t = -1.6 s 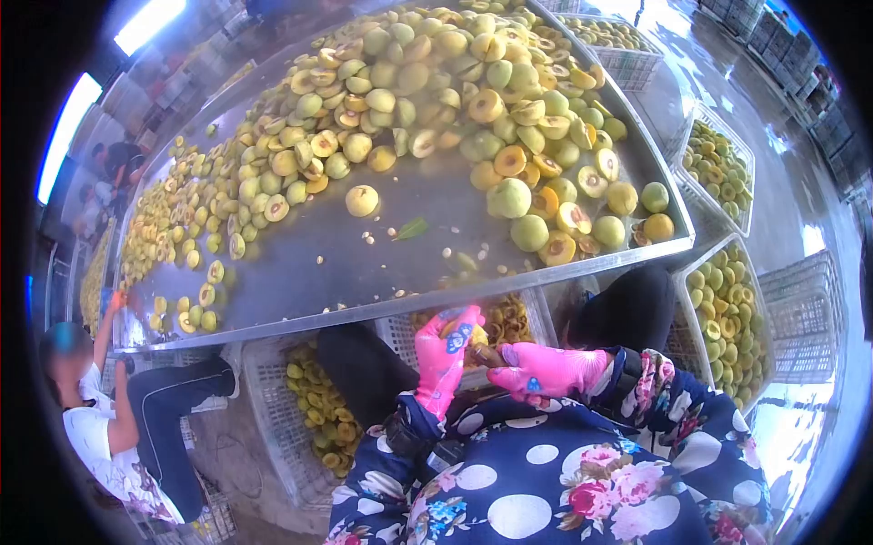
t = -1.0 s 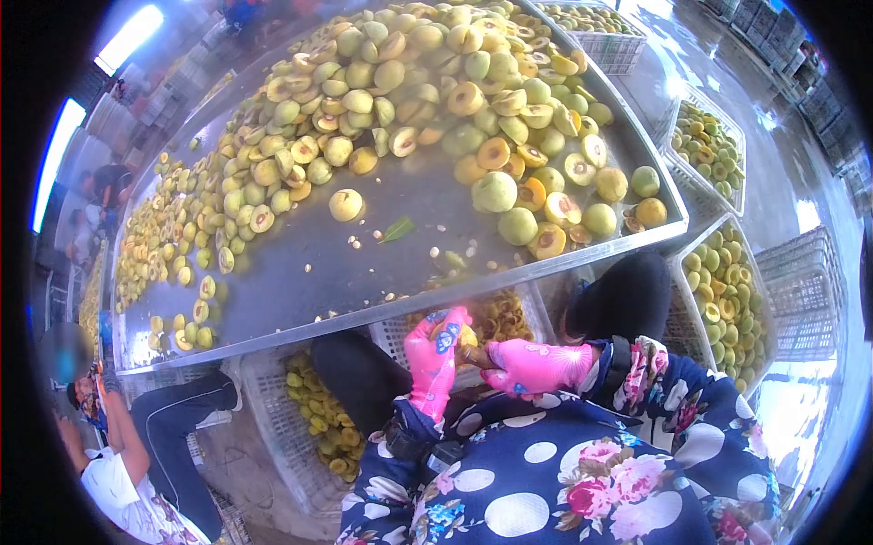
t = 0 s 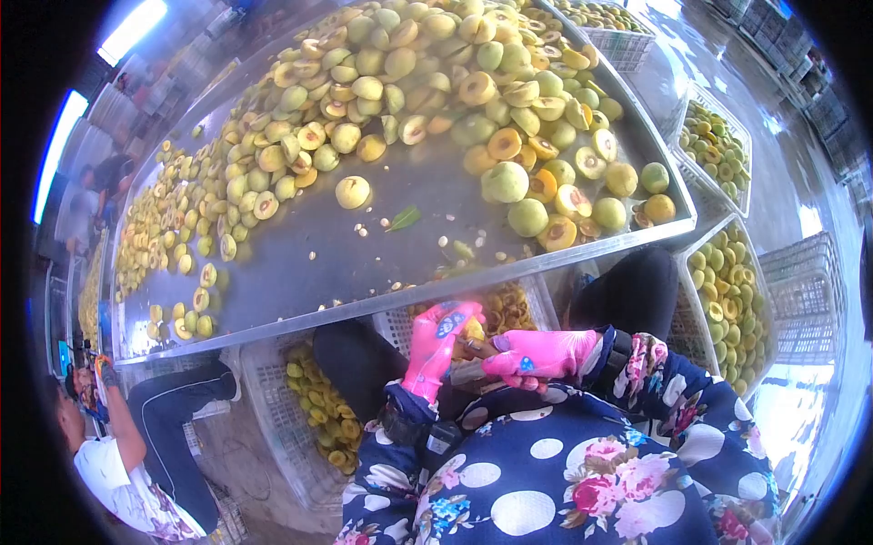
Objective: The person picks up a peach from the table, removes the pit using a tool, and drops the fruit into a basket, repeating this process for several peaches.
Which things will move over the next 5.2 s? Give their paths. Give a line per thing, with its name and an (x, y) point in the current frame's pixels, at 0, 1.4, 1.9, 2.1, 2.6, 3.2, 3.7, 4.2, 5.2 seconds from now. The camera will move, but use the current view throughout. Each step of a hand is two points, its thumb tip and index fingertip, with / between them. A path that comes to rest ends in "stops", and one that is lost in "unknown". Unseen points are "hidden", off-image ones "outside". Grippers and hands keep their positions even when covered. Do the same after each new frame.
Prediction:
wooden-handled pitting tool: (480, 349) (467, 334) (512, 322) (512, 328) (506, 337) (489, 304) (476, 324) (477, 339) (478, 333)
yellow peach half: (472, 330) (458, 313) (430, 328) (331, 382) hidden hidden hidden hidden hidden
yellow peach half: (353, 192) (353, 192) (353, 192) (353, 192) (353, 192) (381, 249) (435, 316) (445, 329) (449, 324)
left hand: (464, 309)/(474, 308) (442, 299)/(456, 297) (406, 313)/(430, 306) (301, 370)/(322, 352) (317, 211)/(301, 202) (343, 220)/(389, 210) (400, 281)/(440, 269) (412, 291)/(450, 288) (425, 297)/(452, 291)
right hand: (487, 371)/(503, 380) (465, 352)/(481, 368) (496, 340)/(505, 346) (503, 353)/(513, 352) (517, 355)/(524, 355) (491, 329)/(497, 327) (483, 355)/(487, 340) (485, 366)/(492, 355) (483, 360)/(489, 359)

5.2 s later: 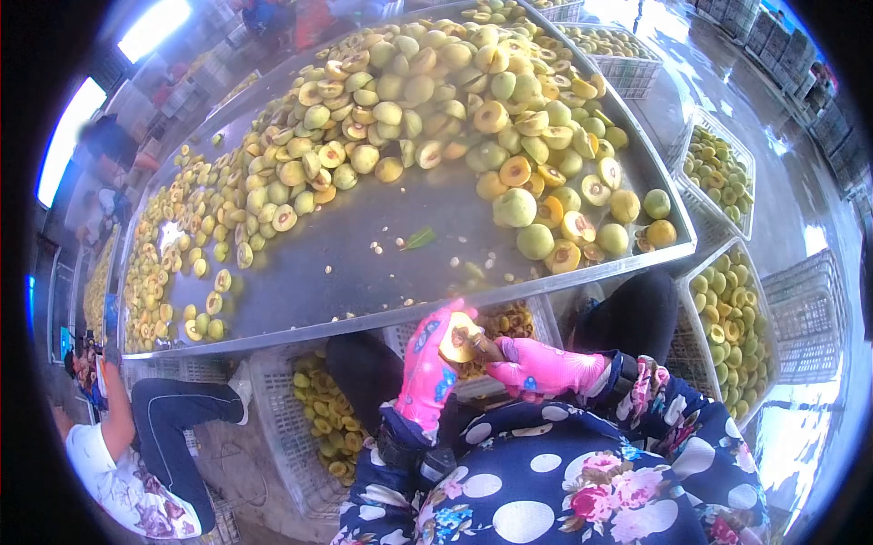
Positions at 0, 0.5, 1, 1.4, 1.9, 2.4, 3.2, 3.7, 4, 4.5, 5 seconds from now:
wooden-handled pitting tool: (486, 347) (480, 358) (479, 363) (470, 357) (491, 352) (520, 335) (491, 333) (488, 349) (486, 352) (481, 349) (477, 353)
yellow peach half: (430, 154) (430, 154) (430, 154) (430, 154) (430, 154) (432, 157) (443, 325) (447, 337) (455, 339) (466, 338) (463, 338)
left hand: (437, 311)/(462, 307) (446, 320)/(459, 314) (450, 323)/(465, 319) (425, 318)/(436, 303) (301, 293)/(292, 282) (436, 159)/(427, 147) (422, 305)/(448, 290) (417, 315)/(449, 297) (432, 317)/(450, 300) (451, 312)/(454, 307) (451, 314)/(455, 309)
right hand: (490, 372)/(494, 372) (487, 381)/(493, 380) (485, 384)/(498, 396) (484, 378)/(485, 396) (492, 367)/(506, 370) (523, 352)/(527, 358) (494, 363)/(495, 358) (491, 380)/(494, 370) (491, 379)/(493, 361) (489, 373)/(493, 352) (482, 372)/(490, 368)

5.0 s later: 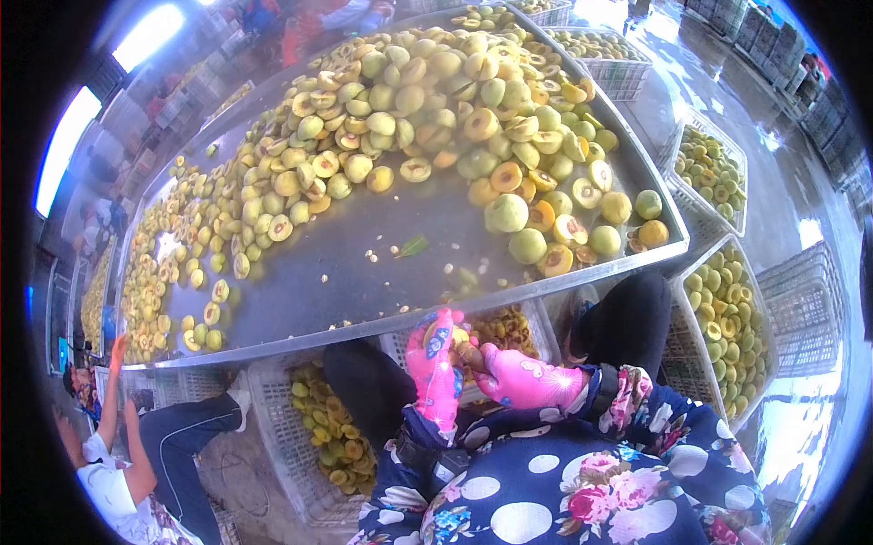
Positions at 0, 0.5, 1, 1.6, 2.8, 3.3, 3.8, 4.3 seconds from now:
wooden-handled pitting tool: (472, 357) (474, 360) (467, 367) (460, 357) (511, 330) (497, 325) (493, 334) (482, 348)
yellow peach half: (381, 178) (381, 178) (381, 178) (381, 178) (390, 206) (455, 301) (466, 316) (468, 322)
left hand: (445, 319)/(449, 314) (443, 322)/(459, 320) (444, 327)/(459, 326) (418, 319)/(439, 309) (367, 202)/(384, 191) (428, 279)/(461, 263) (440, 293)/(464, 279) (454, 298)/(464, 293)
right hand: (478, 375)/(486, 371) (481, 382)/(504, 396) (475, 393)/(489, 404) (473, 376)/(474, 396) (510, 349)/(509, 355) (498, 351)/(497, 349) (491, 359)/(498, 359) (486, 371)/(484, 355)

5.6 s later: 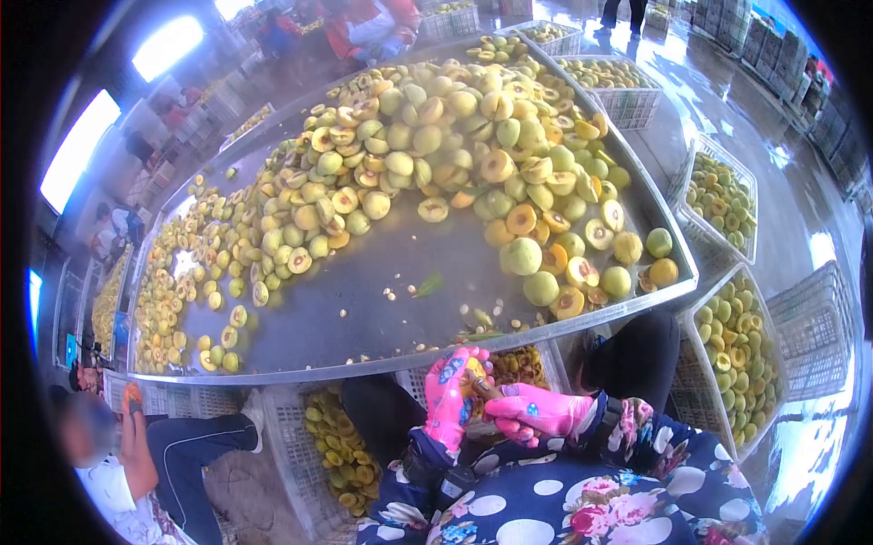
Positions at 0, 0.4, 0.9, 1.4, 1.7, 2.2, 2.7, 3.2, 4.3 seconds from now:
wooden-handled pitting tool: (486, 388) (487, 389) (483, 385) (479, 391) (479, 396) (505, 385) (524, 395) (528, 381) (516, 377)
yellow peach half: (473, 371) (470, 374) (475, 371) (471, 374) (473, 377) (353, 400) hidden hidden hidden
yellow peach half: (432, 210) (432, 210) (432, 210) (432, 210) (432, 210) (432, 210) (432, 210) (439, 238) (477, 365)
left hand: (462, 353)/(475, 351) (456, 356)/(475, 356) (464, 348)/(472, 347) (461, 358)/(468, 355) (461, 361)/(470, 356) (326, 384)/(341, 378) (407, 230)/(395, 232) (442, 232)/(436, 229) (451, 348)/(479, 332)
right hand: (489, 407)/(514, 424) (493, 409)/(502, 416) (486, 408)/(486, 385) (486, 412)/(487, 415) (484, 414)/(505, 426) (507, 407)/(517, 412) (523, 409)/(532, 412) (528, 397)/(529, 400) (516, 405)/(518, 391)

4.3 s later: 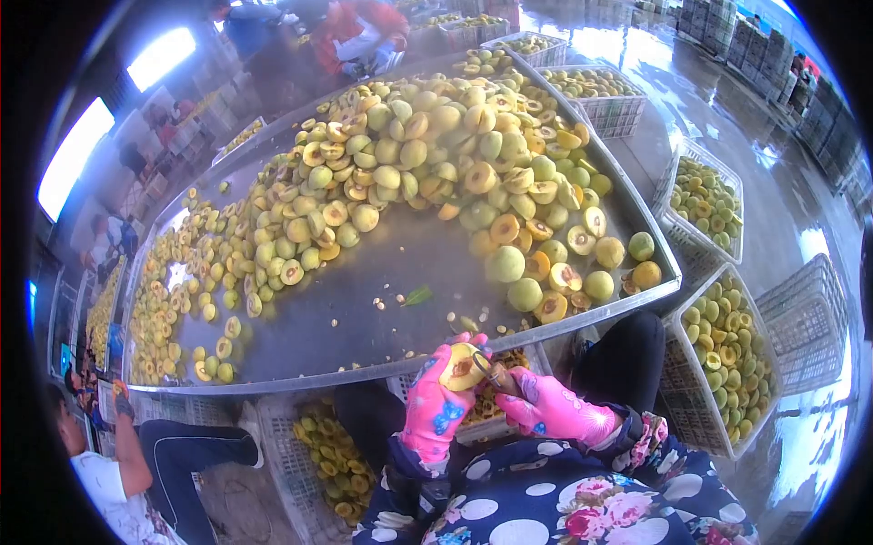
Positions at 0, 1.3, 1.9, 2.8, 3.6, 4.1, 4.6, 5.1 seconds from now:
wooden-handled pitting tool: (501, 377) (479, 382) (474, 387) (465, 408) (515, 371) (528, 363) (551, 324) (546, 330)
yellow peach half: (462, 367) (464, 368) (458, 377) (444, 382) hidden hidden hidden hidden
yellow peach half: hidden hidden hidden hidden hidden hidden (464, 270) (516, 341)
left hand: (438, 351)/(464, 335) (444, 351)/(461, 343) (452, 356)/(460, 348) (421, 366)/(433, 355) (458, 209)/(446, 200) (441, 226)/(427, 211) (463, 290)/(458, 261) (481, 351)/(482, 324)
right hand: (501, 404)/(503, 392) (481, 403)/(479, 372) (485, 405)/(484, 388) (479, 429)/(472, 439) (517, 386)/(526, 382) (522, 377)/(521, 381) (546, 338)/(535, 341) (532, 347)/(529, 339)

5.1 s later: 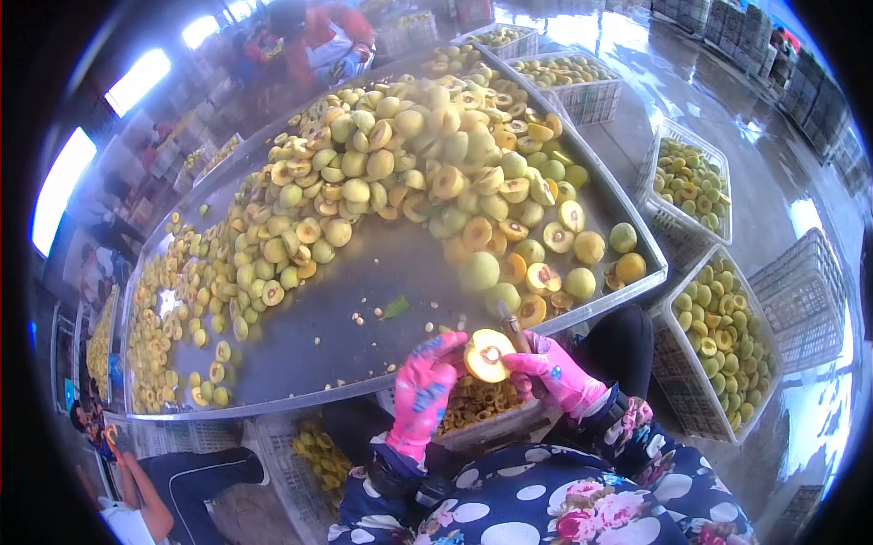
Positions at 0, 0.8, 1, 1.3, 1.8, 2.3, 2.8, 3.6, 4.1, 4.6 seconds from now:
wooden-handled pitting tool: (520, 341) (494, 359) (489, 383) (468, 399) (468, 399) (479, 411) (467, 410) (464, 416) (451, 417) (446, 412)
yellow peach half: (488, 354) (458, 361) (419, 373) (431, 391) (439, 395) (452, 407) (455, 400) (454, 390) (443, 393) (421, 389)
left hand: (451, 368)/(452, 340) (419, 357)/(447, 328) (380, 355)/(418, 338) (394, 369)/(425, 352) (406, 373)/(437, 358) (436, 379)/(457, 375) (441, 377)/(446, 373) (436, 375)/(443, 364) (424, 373)/(434, 364) (397, 371)/(406, 359)
right hand: (506, 359)/(503, 350) (482, 379)/(473, 368) (482, 409)/(478, 396) (475, 424)/(483, 410) (476, 423)/(485, 407) (488, 430)/(493, 418) (480, 429)/(487, 419) (466, 432)/(491, 444) (448, 433)/(474, 445) (451, 430)/(448, 442)

